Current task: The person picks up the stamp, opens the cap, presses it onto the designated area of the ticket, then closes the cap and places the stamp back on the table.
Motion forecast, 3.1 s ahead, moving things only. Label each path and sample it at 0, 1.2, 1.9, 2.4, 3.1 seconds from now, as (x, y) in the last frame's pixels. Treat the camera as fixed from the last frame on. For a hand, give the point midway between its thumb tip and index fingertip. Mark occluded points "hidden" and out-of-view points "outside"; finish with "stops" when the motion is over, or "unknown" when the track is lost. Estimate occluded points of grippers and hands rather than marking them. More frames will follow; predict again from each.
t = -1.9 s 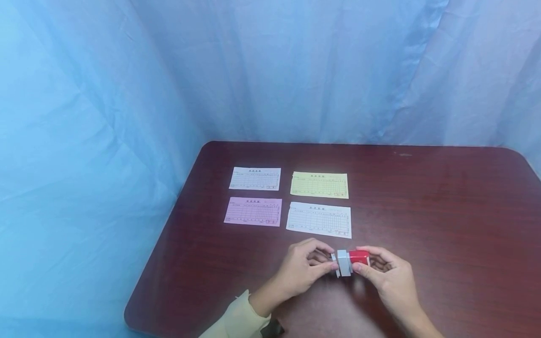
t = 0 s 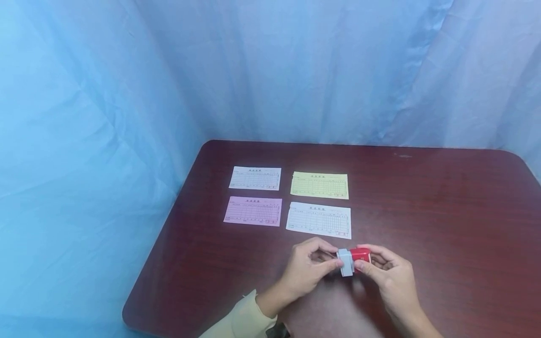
red and gray stamp: (356, 260) (353, 257) (380, 246) (410, 235) (413, 240)
translucent stamp cap: (340, 263) (338, 260) (366, 249) (398, 238) (403, 245)
left hand: (344, 256) (342, 253) (335, 248) (320, 245) (316, 252)
right hand: (359, 253) (355, 250) (380, 237) (409, 227) (411, 233)

